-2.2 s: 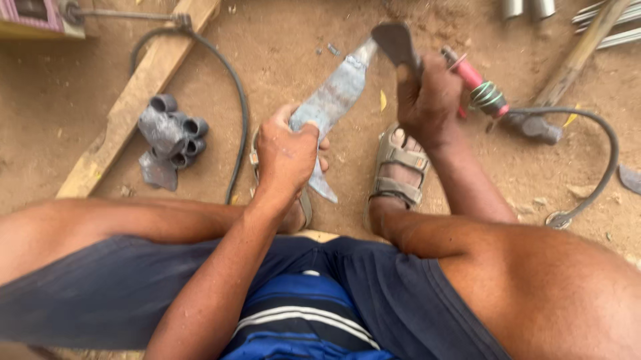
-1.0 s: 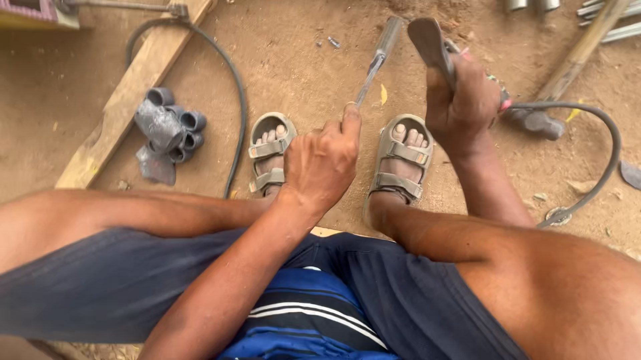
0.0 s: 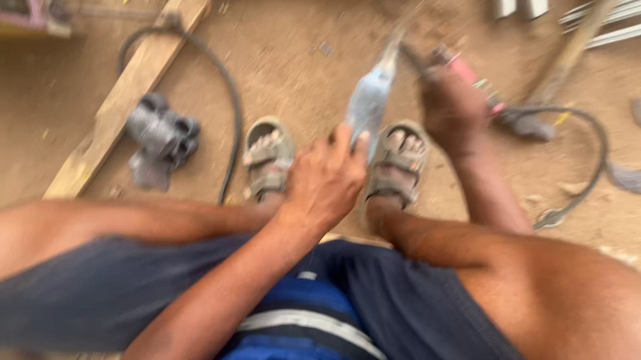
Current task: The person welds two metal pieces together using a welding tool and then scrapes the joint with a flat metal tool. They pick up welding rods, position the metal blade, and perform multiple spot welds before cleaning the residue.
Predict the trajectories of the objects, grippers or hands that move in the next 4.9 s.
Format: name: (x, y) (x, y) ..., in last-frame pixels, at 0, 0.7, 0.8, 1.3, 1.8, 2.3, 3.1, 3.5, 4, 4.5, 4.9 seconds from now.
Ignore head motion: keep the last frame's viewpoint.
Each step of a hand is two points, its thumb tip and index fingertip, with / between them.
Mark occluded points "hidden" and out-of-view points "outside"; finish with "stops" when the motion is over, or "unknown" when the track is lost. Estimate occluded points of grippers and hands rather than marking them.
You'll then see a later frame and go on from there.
hooked blade with steel pipe handle: (369, 102) (365, 106) (361, 109) (363, 107) (361, 121) (360, 119) (357, 120) (355, 123) (353, 125) (352, 132) (355, 124)
flat dark metal scraper: (415, 60) (405, 66) (396, 90) (403, 72) (386, 83) (406, 68) (405, 70) (398, 68) (396, 61) (385, 96) (398, 77)
left hand: (349, 160)/(353, 138) (375, 163)/(346, 154) (374, 163)/(345, 152) (369, 166)/(343, 158) (366, 173)/(343, 165) (360, 182)/(343, 165) (353, 186)/(337, 174) (357, 185)/(340, 175) (352, 189)/(338, 175) (350, 189)/(337, 154) (358, 173)/(336, 145)
right hand: (418, 89)/(422, 92) (404, 87)/(417, 92) (403, 93)/(411, 102) (407, 95)/(415, 100) (402, 93)/(412, 101) (406, 89)/(412, 89) (397, 98)/(412, 104) (397, 92)/(405, 92) (397, 94)/(409, 97) (394, 103)/(408, 106) (401, 92)/(412, 100)

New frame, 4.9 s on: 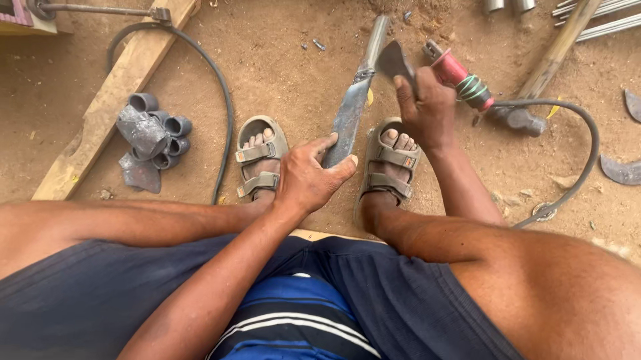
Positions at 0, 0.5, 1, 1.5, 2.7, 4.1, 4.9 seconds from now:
hooked blade with steel pipe handle: (351, 112) (350, 90) (357, 97) (356, 87) (330, 99) (414, 60) (438, 104)
flat dark metal scraper: (395, 63) (413, 44) (394, 77) (410, 42) (371, 32) (452, 208) (451, 215)
left hand: (353, 163)/(331, 134) (344, 134)/(334, 129) (352, 139)/(341, 131) (344, 132)/(342, 134) (313, 133)/(312, 113) (318, 129)/(335, 104) (324, 228)/(343, 161)
right hand: (398, 79)/(409, 88) (410, 73)/(414, 68) (407, 86)/(407, 72) (403, 70)/(416, 78) (383, 62)/(386, 64) (455, 206)/(465, 207) (457, 178)/(473, 154)

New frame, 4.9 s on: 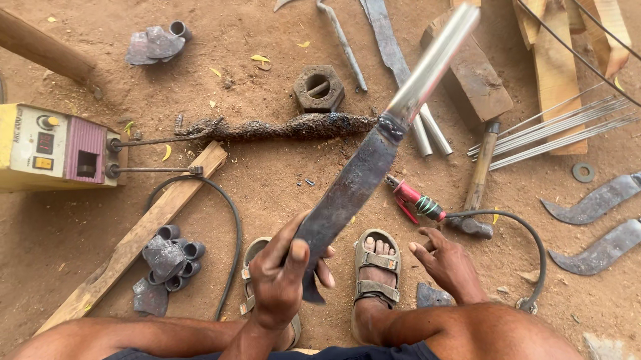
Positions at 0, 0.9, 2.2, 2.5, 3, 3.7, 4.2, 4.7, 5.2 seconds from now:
hooked blade with steel pipe handle: (359, 178) (396, 190) (340, 205) (345, 211) (381, 184) (371, 164) stops
red electrode holder with cable: (415, 200) (415, 200) (415, 200) (415, 200) (415, 200) (414, 186) (413, 174) (417, 177) (450, 178)
welding rod: hidden hidden hidden hidden (557, 156) (340, 157) (352, 164) (354, 164) (367, 166)
left hand: (302, 242)/(314, 213) (368, 278)/(349, 219) (334, 256)/(315, 229) (329, 255)/(314, 237) (376, 211)/(367, 193) (343, 195)/(345, 189) (346, 200)/(351, 197) (346, 200)/(351, 198) (355, 203)/(360, 201)
right hand: (412, 247)/(422, 230) (393, 248)/(400, 244) (519, 170)/(523, 169) (518, 160)/(519, 159) (531, 169)/(531, 174) (413, 207)/(436, 180) (410, 184)/(432, 179) (419, 193)/(437, 186) (436, 192)/(469, 190)

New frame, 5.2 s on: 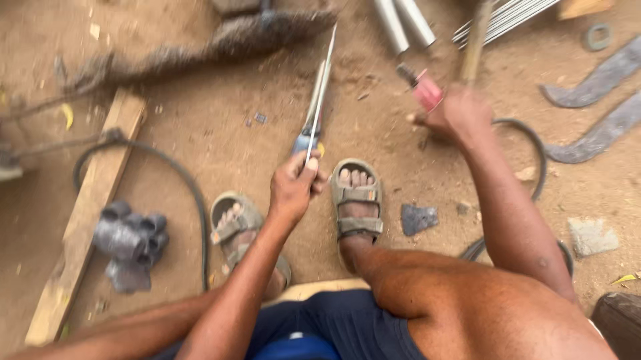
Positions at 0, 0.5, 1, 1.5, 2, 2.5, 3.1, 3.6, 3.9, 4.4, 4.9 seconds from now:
red electrode holder with cable: (428, 92) (529, 88) (554, 103) (549, 111) (547, 119) (550, 124) (553, 123) (545, 123) (526, 117) (481, 111) (483, 132)
welding rod: (319, 105) (403, 115) (448, 106) (428, 114) (404, 115) (398, 112) (395, 108) (393, 109) (383, 102) (348, 80) (345, 74)
left hand: (314, 160)/(320, 153) (346, 170)/(351, 147) (365, 154)/(386, 127) (361, 151)/(379, 124) (361, 135)/(376, 110) (358, 127)/(373, 105) (355, 124)/(370, 104) (356, 126)/(370, 104) (346, 116)/(362, 97) (322, 94)/(337, 72) (311, 77)/(331, 50)
right hand: (411, 115)/(452, 104) (533, 102)/(509, 82) (557, 116)/(527, 110) (546, 125)/(525, 111) (533, 130)/(525, 122) (528, 133)/(528, 126) (529, 133)/(529, 125) (523, 131)/(524, 124) (515, 133)/(525, 110) (475, 125)/(471, 128) (489, 132)/(473, 152)

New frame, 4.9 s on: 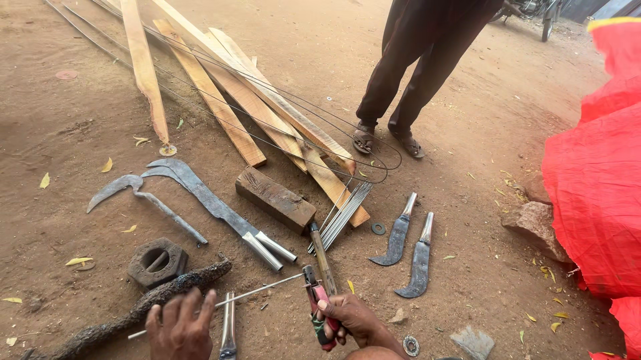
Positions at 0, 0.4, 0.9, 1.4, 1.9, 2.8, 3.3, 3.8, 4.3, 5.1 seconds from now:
hooked blade with steel pipe handle: (228, 345) (228, 345) (228, 345) (218, 329) (231, 276) (251, 282) (235, 232) (68, 359) (128, 349) (47, 350)
red electrode holder with cable: (319, 303) (335, 294) (330, 292) (339, 288) (355, 292) (361, 304) (368, 297) (325, 286) (317, 306) (383, 250)
welding rod: (222, 302) (278, 237) (274, 234) (292, 223) (327, 220) (365, 247) (362, 223) (273, 225) (258, 255) (375, 210)
left hand: (200, 315)/(212, 292) outside outside outside (199, 254)/(202, 261) (114, 272)/(85, 281) (145, 202)/(139, 222) (20, 281)/(18, 303) (35, 262)/(37, 291) outside
right hand: (321, 301)/(323, 318) (332, 291)/(325, 303) (327, 290)/(320, 304) (338, 286)/(328, 296) (359, 286)/(349, 293) (371, 293)/(362, 293) (379, 288)/(368, 289) (324, 287)/(315, 292) (310, 313)/(303, 322) (380, 240)/(374, 241)

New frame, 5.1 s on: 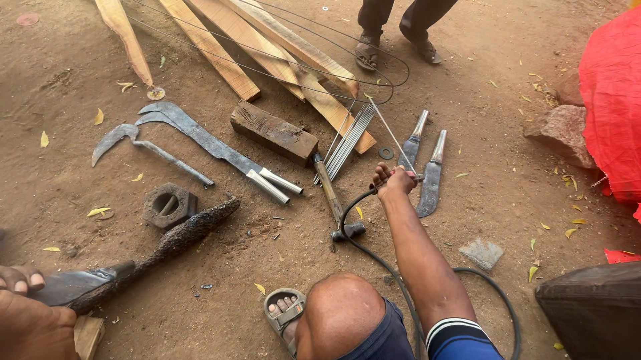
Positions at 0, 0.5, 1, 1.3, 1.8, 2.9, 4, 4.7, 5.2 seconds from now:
hooked blade with steel pipe handle: (75, 286) (109, 260) (120, 258) (117, 260) (124, 252) (204, 266) (190, 276) (138, 274) (126, 248)
red electrode holder with cable: (403, 177) (366, 185) (319, 201) (330, 197) (328, 201) (345, 201) (341, 208) (332, 214) (309, 198)
welding rod: (392, 135) (318, 119) (240, 184) (250, 179) (262, 171) (288, 161) (283, 169) (264, 181) (231, 185)
left hand: (12, 290)/(17, 298) (40, 227)/(46, 254) (67, 212)/(75, 228) (64, 211)/(76, 232) (63, 197)/(74, 211) (174, 215)/(180, 232) (143, 223)/(167, 235) (78, 243)/(96, 269) (63, 237)/(86, 260)
right hand: (399, 167)/(392, 169) (365, 178)/(360, 185) (320, 200)/(315, 207) (326, 199)/(326, 208) (324, 205)/(322, 209) (339, 195)/(335, 204) (339, 201)/(333, 209) (325, 212)/(324, 223) (305, 218)/(307, 229)

